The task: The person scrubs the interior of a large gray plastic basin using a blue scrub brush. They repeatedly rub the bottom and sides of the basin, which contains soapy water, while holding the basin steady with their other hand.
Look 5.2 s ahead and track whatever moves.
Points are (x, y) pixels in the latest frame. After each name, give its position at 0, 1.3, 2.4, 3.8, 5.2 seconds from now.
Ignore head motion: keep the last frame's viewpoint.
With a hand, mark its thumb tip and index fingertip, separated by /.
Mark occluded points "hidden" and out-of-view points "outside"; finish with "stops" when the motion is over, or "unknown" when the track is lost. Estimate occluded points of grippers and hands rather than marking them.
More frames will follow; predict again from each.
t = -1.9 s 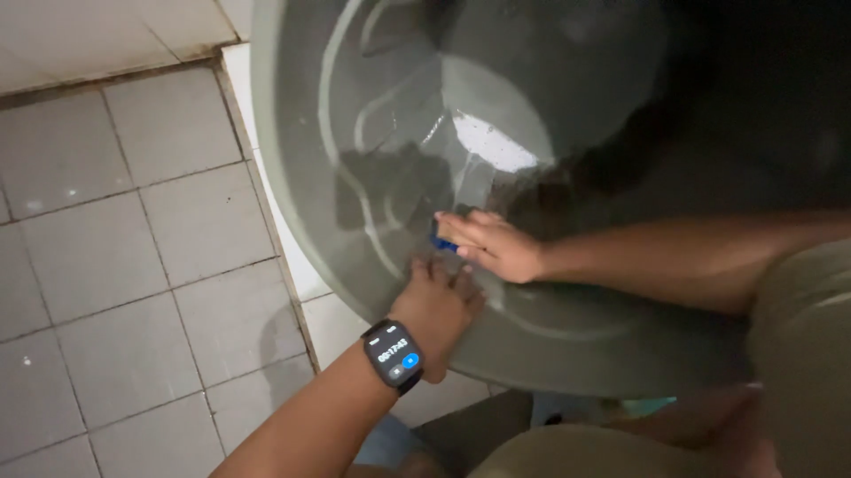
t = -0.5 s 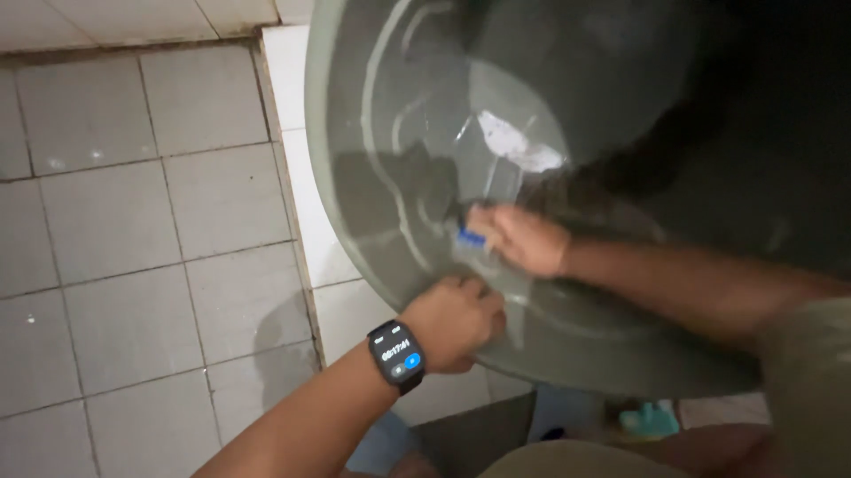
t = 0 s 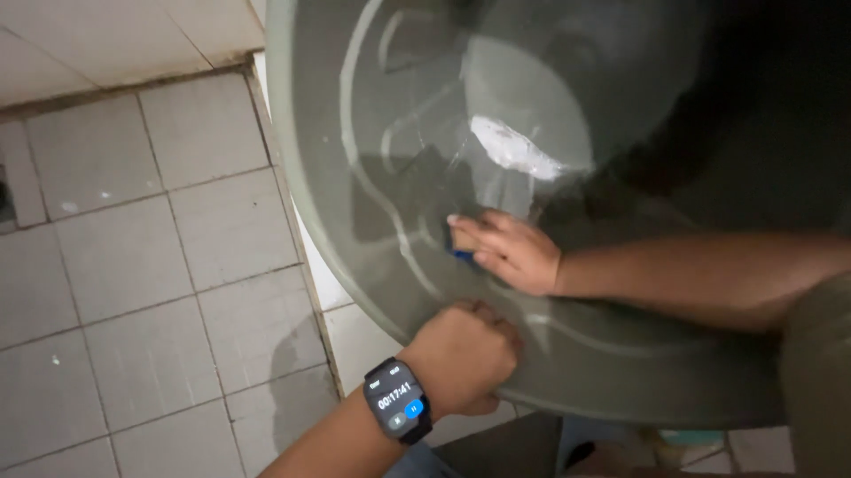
large gray plastic basin: (572, 166) (581, 162) (597, 178) (608, 194) (583, 203)
wooden scrub brush with blue bristles: (464, 240) (468, 211) (516, 211) (516, 269) (513, 198)
left hand: (482, 389)/(493, 351) (462, 372)/(466, 361) (492, 363)/(497, 348) (475, 375)/(477, 353) (475, 351)/(520, 331)
right hand: (482, 254)/(459, 220) (489, 222)/(475, 204) (522, 207)/(512, 200) (523, 280)/(511, 250) (506, 207)/(508, 193)

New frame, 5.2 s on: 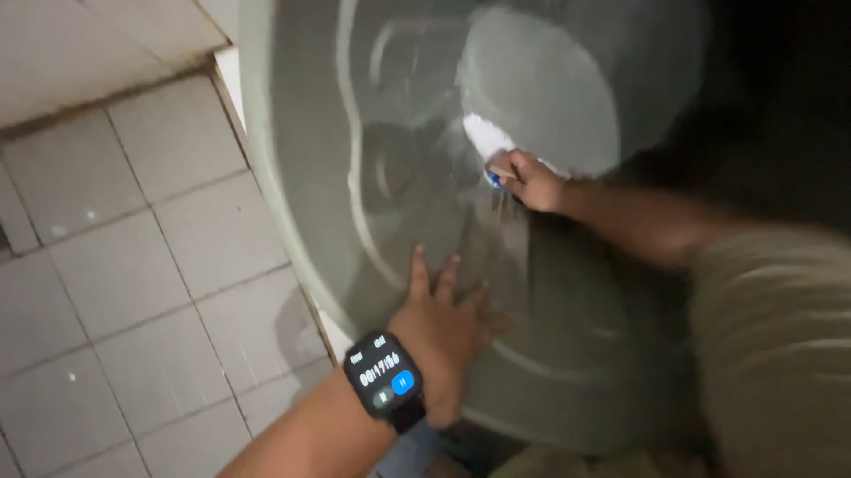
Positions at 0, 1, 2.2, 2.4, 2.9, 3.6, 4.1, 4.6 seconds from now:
large gray plastic basin: (558, 186) (544, 171) (594, 174) (624, 150) (578, 103) (523, 97) (673, 59) (669, 68)
wooden scrub brush with blue bristles: (500, 173) (507, 155) (498, 193) (514, 209) (525, 227) (548, 236) (534, 199) (490, 146)
left hand: (455, 351)/(502, 324) (435, 381)/(491, 321) (477, 350)/(504, 325) (508, 350)/(512, 314) (584, 400)/(581, 342) (558, 250)/(535, 222) (535, 211)/(511, 188) (487, 160)/(474, 132)
right hand: (493, 183)/(494, 167) (514, 167)/(504, 152) (500, 191)/(497, 186) (517, 208)/(511, 205) (527, 243)/(511, 204) (555, 239)/(542, 195) outside outside

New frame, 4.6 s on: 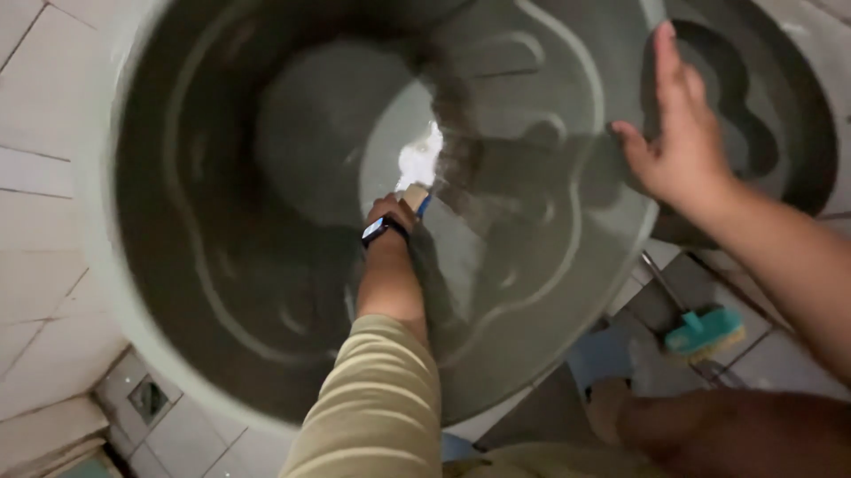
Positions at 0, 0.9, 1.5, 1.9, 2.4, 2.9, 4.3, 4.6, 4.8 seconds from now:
large gray plastic basin: (379, 173) (348, 257) (343, 279) (307, 289) (302, 308) (250, 363) (224, 374) (221, 375) (216, 384)
wooden scrub brush with blue bristles: (414, 203) (393, 221) (407, 227) (407, 245) (384, 238) (311, 292) (328, 291) (347, 294) (336, 295)
left hand: (414, 215)/(398, 199) (361, 229)/(363, 218) (416, 250)/(404, 242) (411, 262)/(395, 242) (391, 255)/(379, 254) (310, 299)/(289, 298) (327, 304)/(325, 304) (336, 300)/(342, 287) (338, 307)/(331, 300)
right hand: (624, 125)/(668, 36) (590, 175)/(612, 126) (533, 196)/(526, 167) (469, 210)/(452, 181) (465, 250)/(443, 222) (336, 284)/(324, 266) (372, 320)/(332, 308) (373, 314)/(337, 294) (361, 316)/(323, 299)

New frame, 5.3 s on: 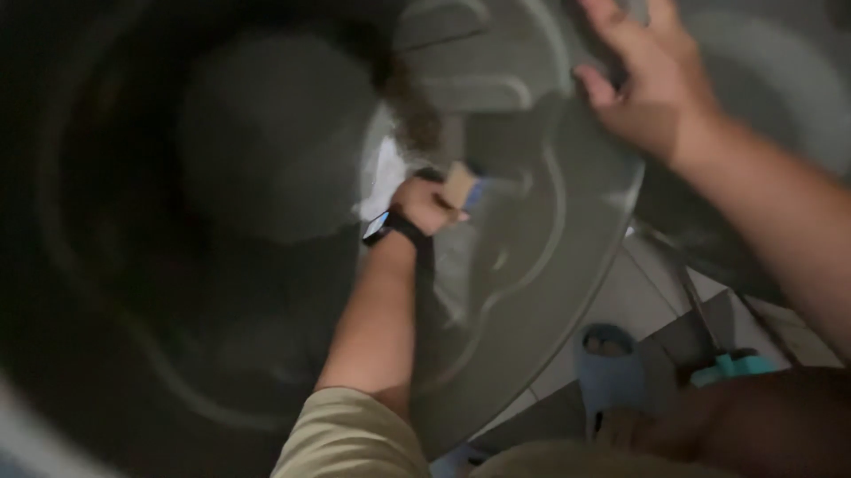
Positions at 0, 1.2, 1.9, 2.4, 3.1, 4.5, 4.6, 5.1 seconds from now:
large gray plastic basin: (306, 179) (320, 153) (321, 164) (294, 176) (353, 224) (342, 230) (337, 229) (330, 211)
wooden scrub brush with blue bristles: (461, 190) (482, 234) (460, 203) (462, 217) (426, 210) (456, 224) (426, 221) (402, 219)
left hand: (450, 217)/(443, 200) (463, 256)/(452, 234) (450, 230)/(434, 213) (452, 248)/(434, 236) (431, 229)/(419, 227) (442, 237)/(439, 229) (430, 223)/(422, 217) (411, 232)/(394, 223)
right hand: (591, 76)/outside outside/(577, 5) (555, 18)/outside (524, 30)/outside (618, 146)/(599, 79) (632, 113)/(620, 46) (631, 108)/(614, 41) (601, 117)/(591, 52)

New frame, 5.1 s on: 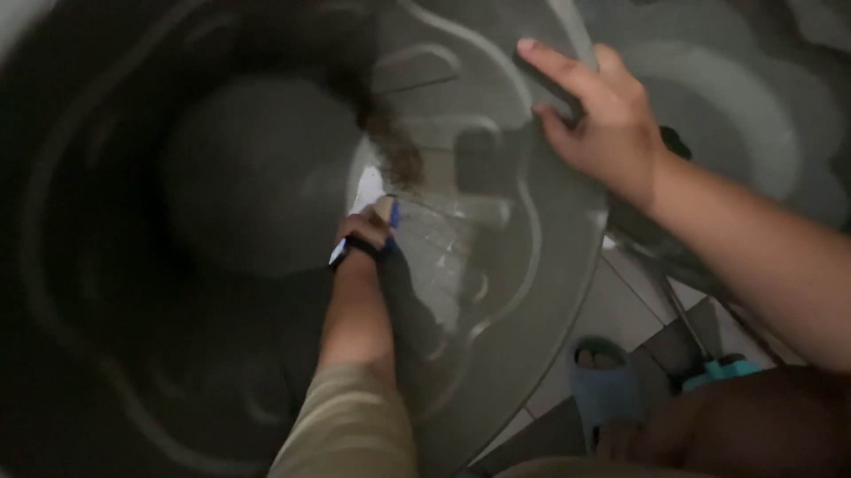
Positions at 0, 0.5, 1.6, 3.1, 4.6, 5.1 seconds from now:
large gray plastic basin: (293, 212) (295, 225) (304, 227) (310, 223) outside outside
wooden scrub brush with blue bristles: (386, 214) (426, 221) (415, 218) (485, 249) (649, 2) outside
left hand: (395, 226)/(379, 218) (413, 238)/(413, 221) (399, 215)/(408, 203) (457, 247)/(461, 238) (662, 56)/(605, 36) (549, 64)/outside
right hand: (552, 108)/(532, 46) (547, 106)/(520, 53) (555, 106)/(529, 54) (554, 112)/(527, 62) outside outside

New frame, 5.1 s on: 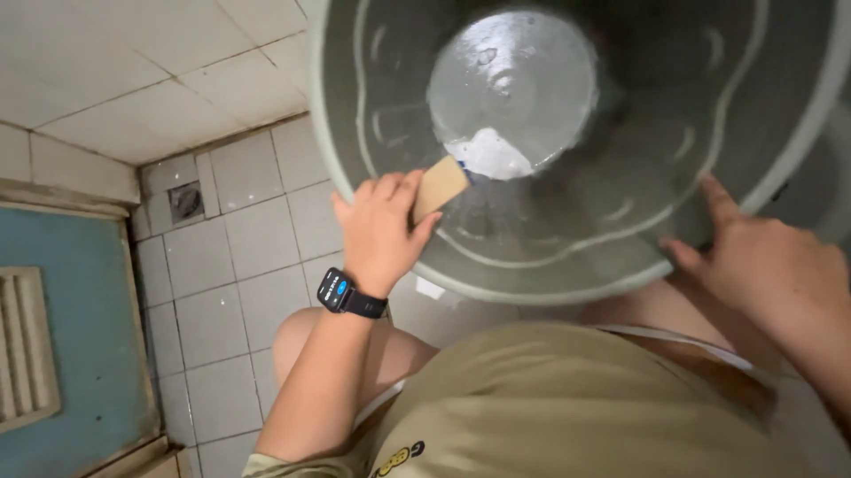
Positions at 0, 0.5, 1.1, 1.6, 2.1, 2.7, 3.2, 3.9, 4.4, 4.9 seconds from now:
large gray plastic basin: (558, 113) (563, 113) (556, 135) (569, 136) (542, 162) (560, 164) (555, 165) (557, 168) (557, 172) (553, 176)
wooden scrub brush with blue bristles: (437, 189) (441, 178) (523, 158) (536, 164) (546, 161) (503, 207) (513, 190) (494, 215) (515, 199) (510, 195)
left hand: (436, 216)/(422, 173) (439, 201)/(438, 155) (473, 315)/(464, 286) (459, 303)/(468, 287) (447, 296)/(462, 272) (440, 299)/(460, 279) (441, 286)/(450, 265) (445, 288)/(458, 274) (438, 285)/(455, 276) (441, 292)/(461, 280)
right hand: (673, 237)/(715, 165) (456, 200)/(426, 136) (518, 149)/(540, 147) (538, 162)/(540, 164) (557, 179)/(556, 149) (507, 215)/(507, 189) (526, 189)/(520, 182) (507, 223)/(498, 213) (520, 187)/(513, 186) (513, 194)/(505, 185)

